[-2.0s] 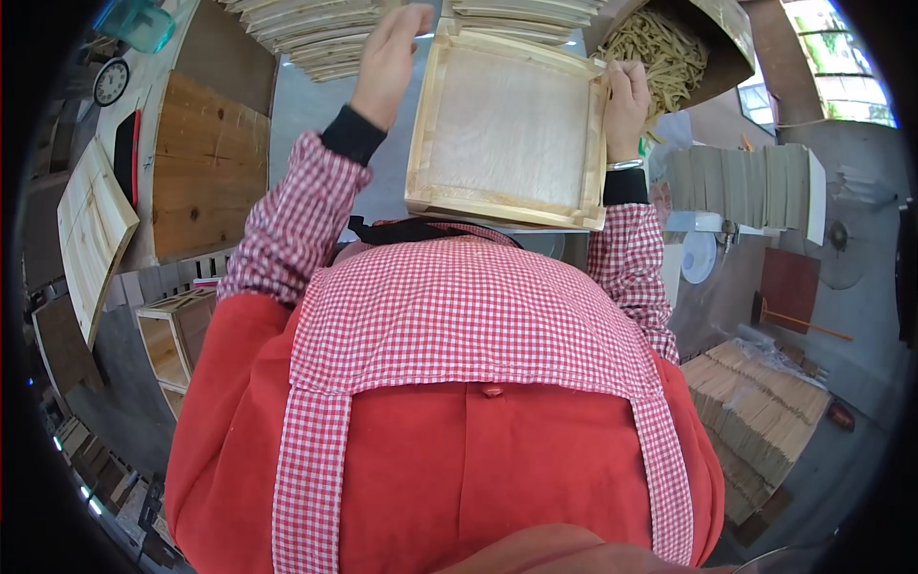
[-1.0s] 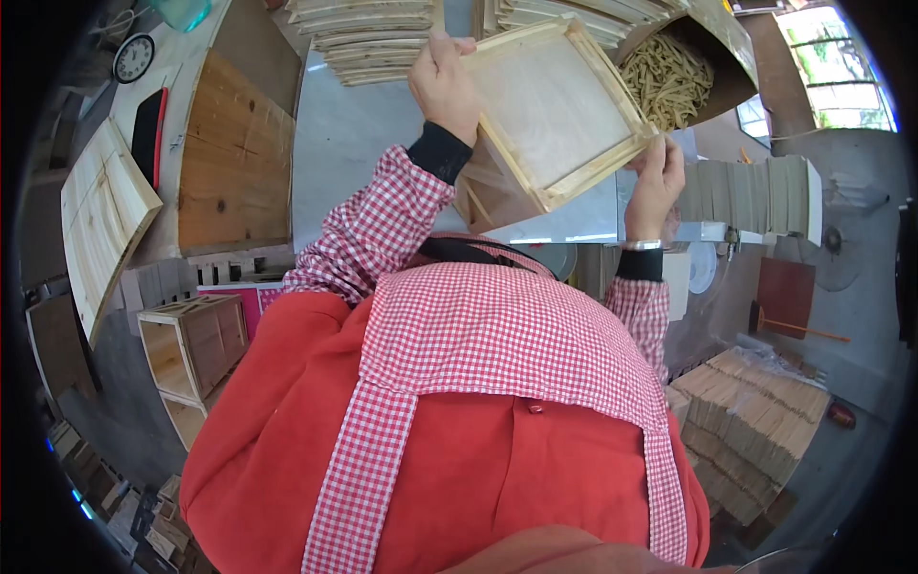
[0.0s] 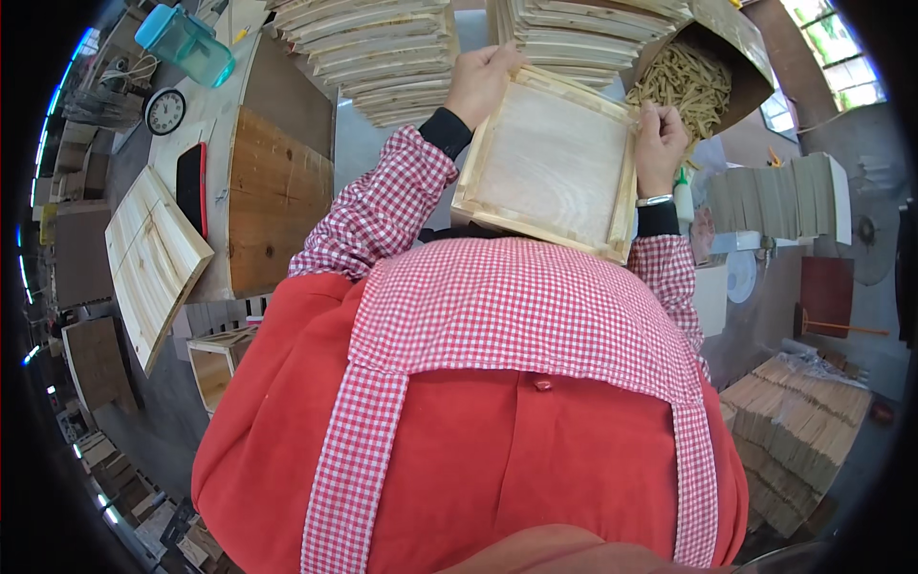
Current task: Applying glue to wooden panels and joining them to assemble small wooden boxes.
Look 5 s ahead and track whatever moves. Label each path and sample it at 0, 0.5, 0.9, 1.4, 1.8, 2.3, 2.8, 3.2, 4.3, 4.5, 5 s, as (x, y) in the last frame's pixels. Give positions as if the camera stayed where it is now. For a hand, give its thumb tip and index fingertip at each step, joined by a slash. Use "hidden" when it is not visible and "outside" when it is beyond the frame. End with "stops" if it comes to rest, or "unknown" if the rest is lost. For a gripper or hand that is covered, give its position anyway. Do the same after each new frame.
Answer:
small open-top wooden box: (549, 162) (546, 170) (543, 180) (531, 171) (539, 173) (518, 167) (517, 156) (519, 165) (526, 176) (520, 175) (513, 163)
left hand: (510, 44)/(523, 62) (494, 52)/(511, 69) (488, 65)/(491, 54) (539, 230)/(537, 189) (492, 180)/(498, 146) (476, 220)/(480, 218) (541, 226)/(508, 168) (539, 236)/(522, 178) (549, 204)/(536, 174) (542, 196)/(527, 172) (421, 97)/(457, 95)
right hand: (647, 101)/(644, 118) (639, 98)/(638, 113) (634, 85)/(628, 91) (632, 92)/(624, 98) (639, 116)/(640, 122) (655, 111)/(651, 119) (638, 109)/(636, 115) (618, 141)/(625, 131) (525, 244)/(533, 237) (576, 256)/(573, 235) (623, 199)/(603, 178)

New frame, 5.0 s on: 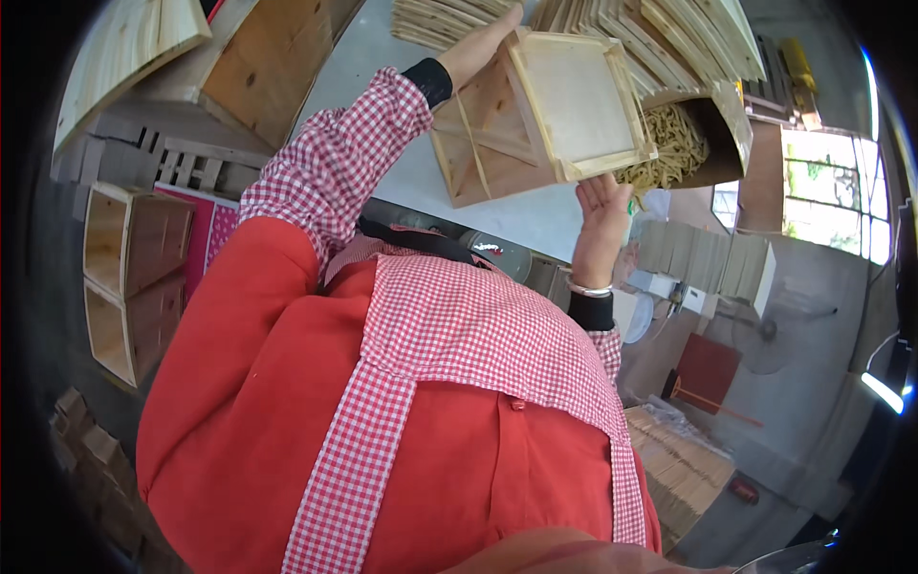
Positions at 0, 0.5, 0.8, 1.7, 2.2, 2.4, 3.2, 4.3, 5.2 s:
small open-top wooden box: (542, 115) (555, 132) (568, 133) (550, 132) (543, 134) (540, 151) (544, 147) (488, 122) (591, 124)
left hand: (505, 18)/(521, 38) (479, 98)/(485, 107) (591, 100)/(561, 99) (483, 125)/(484, 141) (483, 79)/(492, 91) (460, 95)/(460, 111) (519, 59)/(518, 68) (388, 109)/(424, 115) (476, 47)/(514, 64)
right hand: (623, 188)/(604, 167) (676, 151)/(681, 145) (653, 165)/(650, 170) (646, 146)/(648, 159) (645, 149)/(644, 160) (644, 149)/(642, 150) (627, 138)/(621, 152) (547, 192)/(531, 181) (647, 225)/(631, 185)

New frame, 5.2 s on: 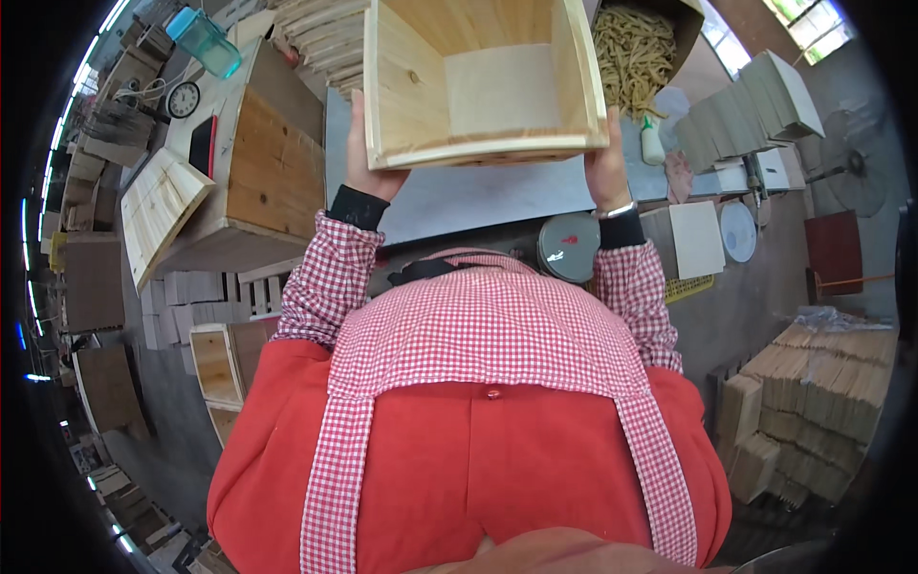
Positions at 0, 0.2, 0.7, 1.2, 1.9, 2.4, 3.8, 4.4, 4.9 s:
small open-top wooden box: (485, 79) (478, 102) (467, 100) (460, 90) (447, 99) (462, 108) (440, 133) (423, 143) (485, 114)
left hand: (361, 99)/(404, 87) (363, 107)/(400, 96) (527, 159)/(528, 79) (574, 165)/(571, 98) (578, 119)/(549, 73) (383, 79)/(378, 85) (414, 133)/(429, 141) (381, 182)/(394, 182) (422, 97)/(427, 98)
right hand: (608, 117)/(575, 98) (591, 105)/(559, 94) (572, 126)/(554, 121) (577, 113)/(561, 100) (535, 33)/(503, 16) (444, 24)/(440, 13) (451, 150)/(416, 133) (454, 128)/(423, 108) (575, 73)/(569, 69)

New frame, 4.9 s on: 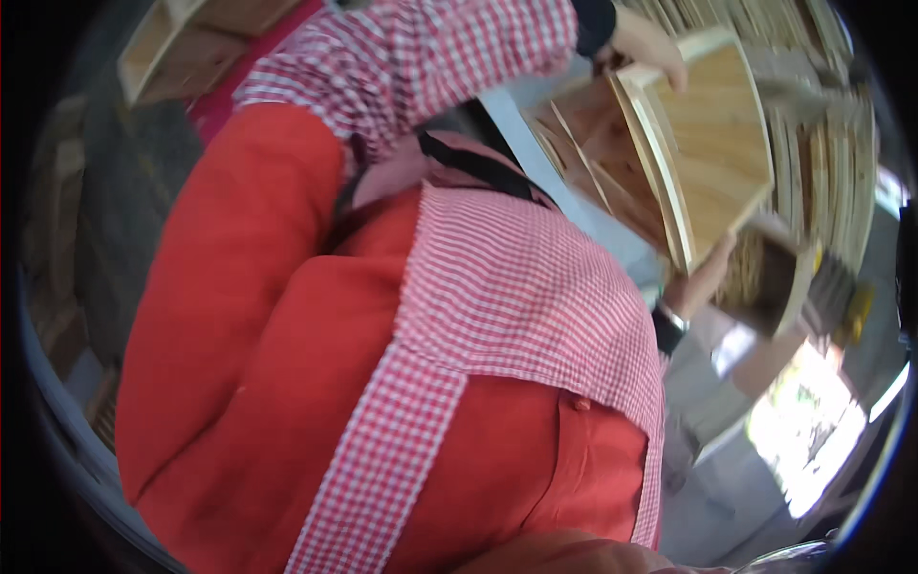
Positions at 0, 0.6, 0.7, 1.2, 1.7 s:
small open-top wooden box: (660, 151) (320, 100) (258, 138) (207, 128) (217, 86)
left hand: (671, 83)/(663, 82) (280, 202)/(278, 160) (254, 211)/(251, 185) (229, 141)/(236, 137) (266, 99)/(261, 94)
right hand: (720, 242)/(719, 229) (680, 126)/(642, 78) (640, 106)/(606, 72) (549, 91)/(540, 100) (557, 137)/(551, 143)

